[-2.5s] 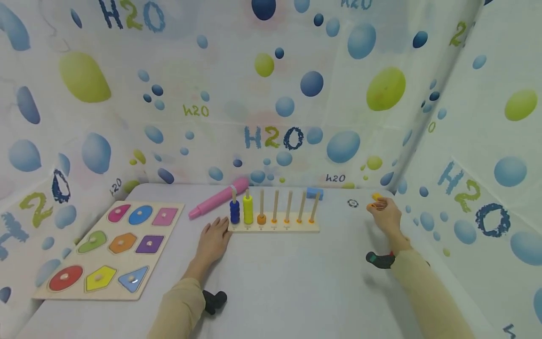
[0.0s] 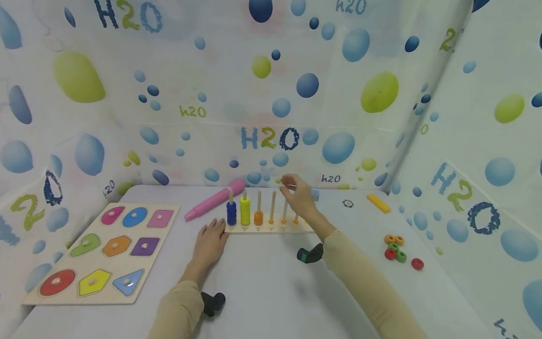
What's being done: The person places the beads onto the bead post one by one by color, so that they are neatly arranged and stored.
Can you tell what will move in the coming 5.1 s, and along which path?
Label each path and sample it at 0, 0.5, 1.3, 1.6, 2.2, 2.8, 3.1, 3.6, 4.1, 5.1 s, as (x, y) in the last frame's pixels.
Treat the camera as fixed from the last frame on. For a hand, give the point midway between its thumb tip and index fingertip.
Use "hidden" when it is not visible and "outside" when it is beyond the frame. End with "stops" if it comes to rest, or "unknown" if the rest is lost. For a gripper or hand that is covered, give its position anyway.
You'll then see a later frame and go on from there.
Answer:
orange bead: (399, 240) (399, 240) hidden hidden (400, 240) (402, 236) (395, 223) (358, 203) (322, 188) (261, 189)
right hand: (275, 182) (311, 183) (370, 209) (392, 223) (393, 234) (396, 230) (383, 218) (352, 199) (315, 184) (254, 184)

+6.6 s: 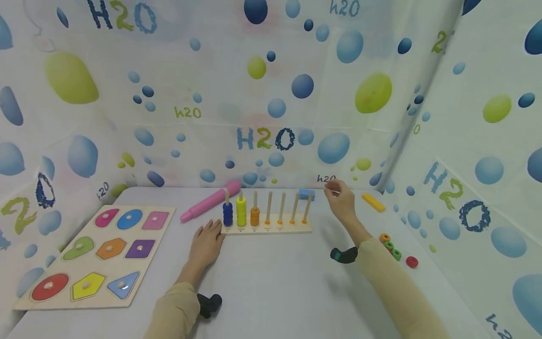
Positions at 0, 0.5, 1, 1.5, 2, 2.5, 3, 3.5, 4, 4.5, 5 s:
orange bead: (384, 238) (385, 237) (385, 235) (386, 234) (374, 218) (335, 188) (288, 187) (259, 189) (255, 205) stops
right hand: (320, 186) (361, 208) (377, 226) (378, 232) (364, 214) (326, 186) (279, 182) (249, 186) (248, 184) (265, 181) (301, 181)

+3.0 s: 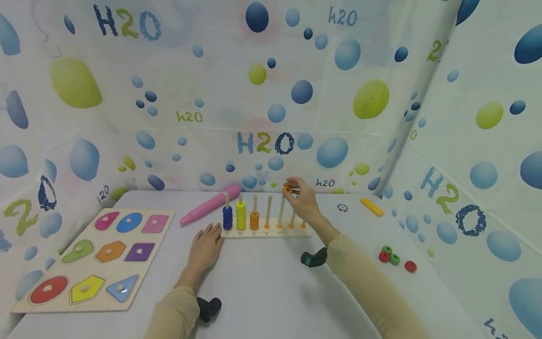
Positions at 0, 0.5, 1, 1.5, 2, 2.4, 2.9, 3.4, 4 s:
orange bead: (288, 190) (258, 192) (254, 208) stops
red bead: (410, 266) (410, 266) (410, 266) (410, 266) (410, 266) (410, 266) hidden hidden (405, 250)
right hand: (278, 185) (249, 189) (248, 187) (265, 184) (300, 185) (335, 197) (384, 229) (395, 252) (396, 246)

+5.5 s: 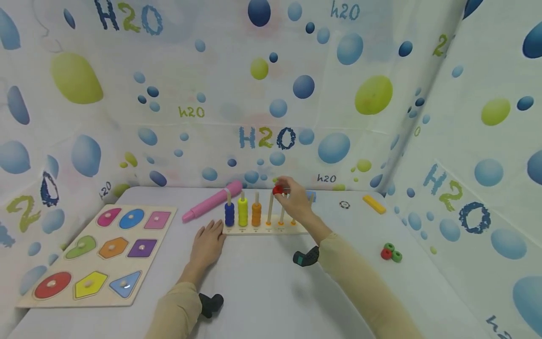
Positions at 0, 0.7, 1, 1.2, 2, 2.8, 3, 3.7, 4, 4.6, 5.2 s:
red bead: (278, 190) (268, 220) stops
red bead: (386, 254) (386, 254) (386, 254) (386, 254) hidden (384, 251) (384, 249) (354, 216) (332, 199) (281, 186) (267, 210)
right hand: (270, 186) (270, 185) (289, 187) (302, 191) (363, 231) (374, 248) (374, 247) (345, 212) (323, 196) (275, 185) (263, 185)

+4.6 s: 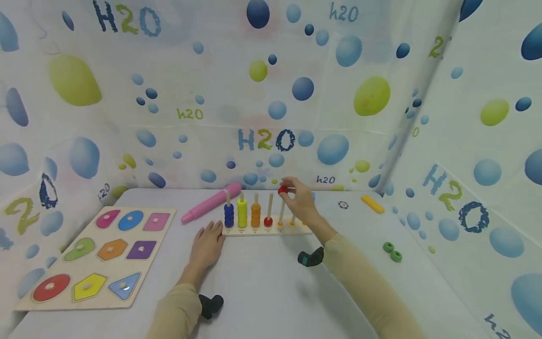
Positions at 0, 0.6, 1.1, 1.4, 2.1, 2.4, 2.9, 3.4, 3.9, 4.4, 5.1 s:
red bead: (283, 190) (269, 216) stops
green bead: (388, 247) (388, 247) (388, 247) (388, 247) (390, 244) (390, 244) (391, 242) (383, 232) (348, 206) (315, 187) (284, 196)
right hand: (275, 186) (263, 187) (286, 185) (307, 188) (360, 220) (377, 230) (380, 240) (371, 229) (339, 204) (304, 185) (276, 187)

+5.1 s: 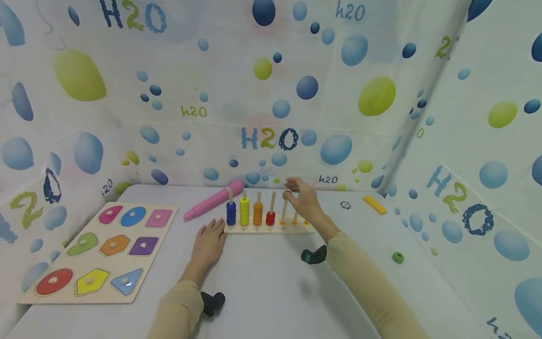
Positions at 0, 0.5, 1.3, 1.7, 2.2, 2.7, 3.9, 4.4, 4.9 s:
green bead: (287, 195) (283, 221) stops
green bead: (397, 257) (397, 257) (397, 257) (399, 256) (402, 255) (398, 250) (315, 190) (289, 190) (288, 191)
right hand: (279, 186) (290, 186) (344, 207) (373, 226) (389, 248) (388, 246) (307, 188) (281, 187) (282, 187)

